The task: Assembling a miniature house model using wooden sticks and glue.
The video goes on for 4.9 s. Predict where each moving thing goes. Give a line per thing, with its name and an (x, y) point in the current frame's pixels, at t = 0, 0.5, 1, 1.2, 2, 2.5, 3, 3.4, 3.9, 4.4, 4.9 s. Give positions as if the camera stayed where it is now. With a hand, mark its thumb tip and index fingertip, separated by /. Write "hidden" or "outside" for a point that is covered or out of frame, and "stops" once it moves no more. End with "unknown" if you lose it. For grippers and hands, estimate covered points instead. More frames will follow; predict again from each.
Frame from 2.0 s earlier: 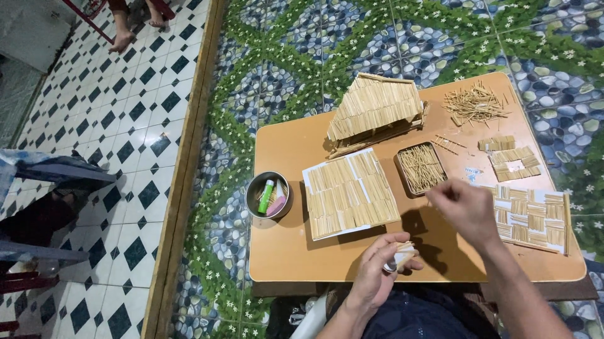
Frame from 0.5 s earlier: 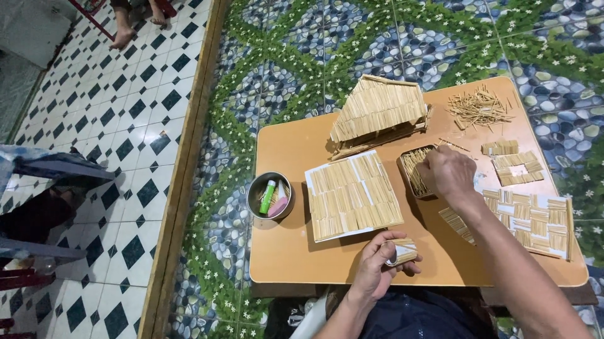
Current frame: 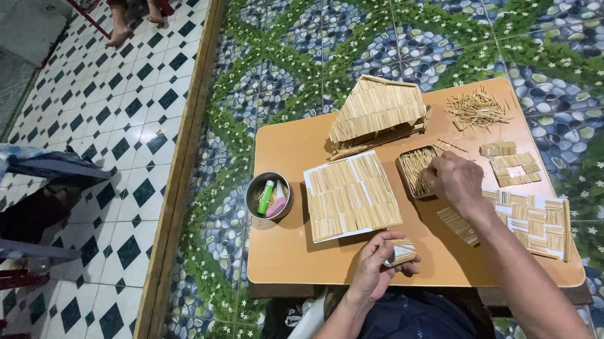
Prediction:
right hand: (424, 170)/(431, 173) (423, 172)/(431, 180) (430, 165)/(435, 169) (424, 166)/(431, 164) (439, 167)/(440, 164) (443, 167)/(441, 158) (441, 178)/(441, 168) (412, 268)/(411, 250) (508, 167)/(503, 158) (492, 153)/(491, 127) (508, 157)/(505, 149)

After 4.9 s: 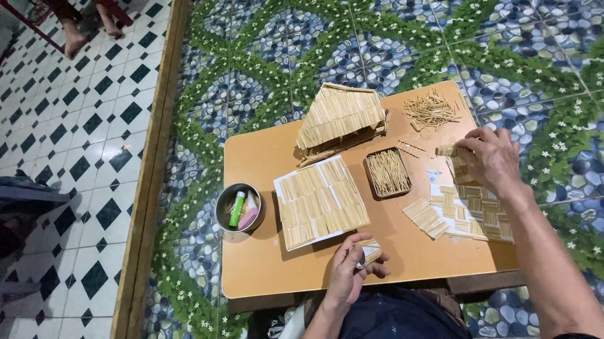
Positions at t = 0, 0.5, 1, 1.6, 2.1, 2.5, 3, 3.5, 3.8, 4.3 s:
small paper tube covered with sticks: (369, 253) (369, 253) (368, 252) (352, 257) (341, 252) (360, 258) (363, 256) (361, 252) (359, 254) (359, 258)
left hand: (360, 245)/(371, 239) (359, 244)/(371, 238) (358, 242)/(370, 238) (341, 248)/(345, 250) (329, 245)/(335, 248) (354, 248)/(361, 241) (355, 251)/(363, 231) (362, 269)/(359, 229) (366, 275)/(355, 228) (353, 258)/(363, 234)
right hand: (462, 153)/(459, 145) (457, 156)/(450, 148) (405, 179)/(410, 172) (384, 184)/(384, 176) (354, 205)/(353, 187) (370, 261)/(367, 252) (378, 259)/(371, 254) (373, 271)/(370, 259) (370, 267)/(370, 260) (385, 240)/(387, 244)

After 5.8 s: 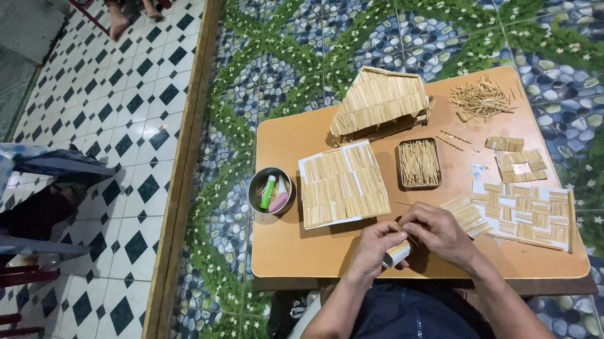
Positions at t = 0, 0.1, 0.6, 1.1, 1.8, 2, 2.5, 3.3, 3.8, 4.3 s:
small paper tube covered with sticks: (396, 253) (397, 254) (398, 255) (396, 255) (400, 255) (400, 255) (394, 256) (376, 256) (391, 255) (394, 256)
thin wooden stick: (410, 237) (410, 238) (426, 225) (425, 185) (415, 234) (411, 231) hidden hidden hidden hidden
left hand: (407, 234)/(404, 236) (407, 235)/(405, 238) (408, 236)/(405, 238) (405, 236)/(401, 239) (410, 237)/(409, 238) (412, 237)/(410, 238) (403, 240)/(400, 242) (379, 242)/(378, 243) (404, 237)/(401, 239) (411, 232)/(412, 223)
right hand: (403, 226)/(402, 227) (405, 225)/(405, 228) (417, 207)/(416, 186) (424, 167)/(422, 152) (409, 218)/(407, 202) (408, 213)/(404, 199) (421, 152)/(425, 148) (421, 215)/(420, 219) (421, 222)/(421, 228) (422, 230)/(422, 236)

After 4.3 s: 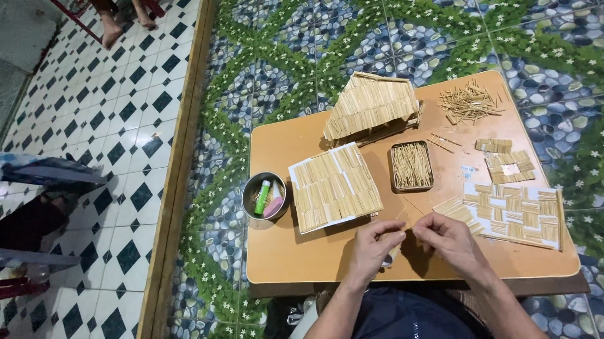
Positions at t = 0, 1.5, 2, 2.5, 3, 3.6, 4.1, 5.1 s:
small paper tube covered with sticks: (389, 258) (394, 261) (395, 262) (388, 259) (386, 260) (391, 262) (375, 255) (374, 253)
left hand: (405, 233)/(405, 224) (406, 244)/(406, 246) (405, 241)/(404, 245) (391, 237)/(395, 243) (394, 236)/(394, 239) (404, 240)/(402, 243) (375, 239)/(381, 246) (374, 238)/(380, 242)
right hand: (416, 231)/(415, 236) (407, 236)/(405, 243) (406, 234)/(409, 246) (412, 237)/(413, 249) (418, 152)/(421, 162) (404, 227)/(403, 229) (406, 156)/(397, 153) (417, 161)/(416, 159)

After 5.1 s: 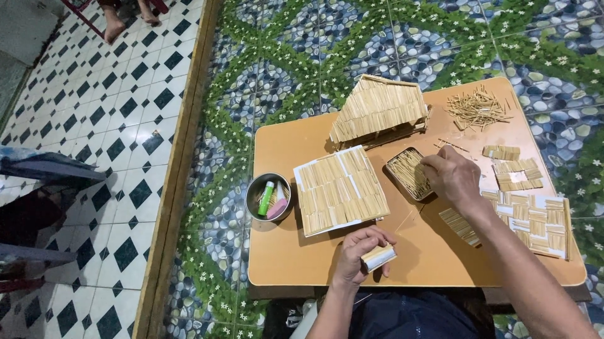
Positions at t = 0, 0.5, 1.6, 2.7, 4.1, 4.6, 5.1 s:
rectangular metal tin of sticks: (411, 173) (409, 174) (410, 173) (421, 166) stops
left hand: (379, 243)/(385, 247) (379, 243)/(385, 247) (380, 243)/(386, 246) (380, 242)/(386, 246) (386, 229)/(388, 218) (396, 234)/(394, 235) (393, 235)/(393, 232)
right hand: (423, 165)/(422, 164) (412, 172)/(416, 167) (413, 171)/(422, 166) (438, 165)/(437, 170) (403, 220)/(403, 229) (403, 231)/(405, 242) (399, 235)/(399, 244)

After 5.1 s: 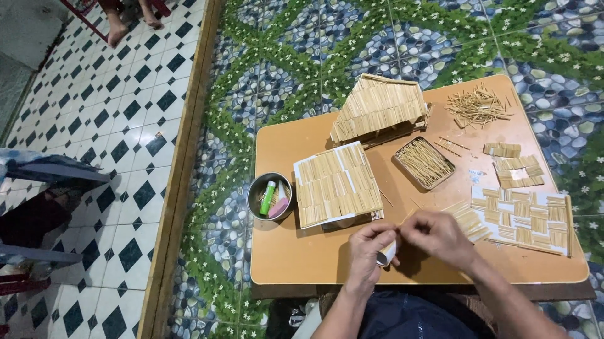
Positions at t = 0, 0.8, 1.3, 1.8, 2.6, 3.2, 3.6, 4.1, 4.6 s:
small paper tube covered with sticks: (386, 252) (371, 247) stops
left hand: (395, 233)/(395, 229) (370, 230)/(376, 233) (363, 226)/(371, 234) (364, 227)/(371, 234) stops
right hand: (401, 233)/(400, 241) (421, 171)/(420, 169) (398, 201)/(396, 201) (427, 172)/(430, 180) (427, 207)/(432, 216) (427, 174)/(428, 174) (425, 213)/(429, 219) (431, 171)/(433, 175) (424, 218)/(413, 219)

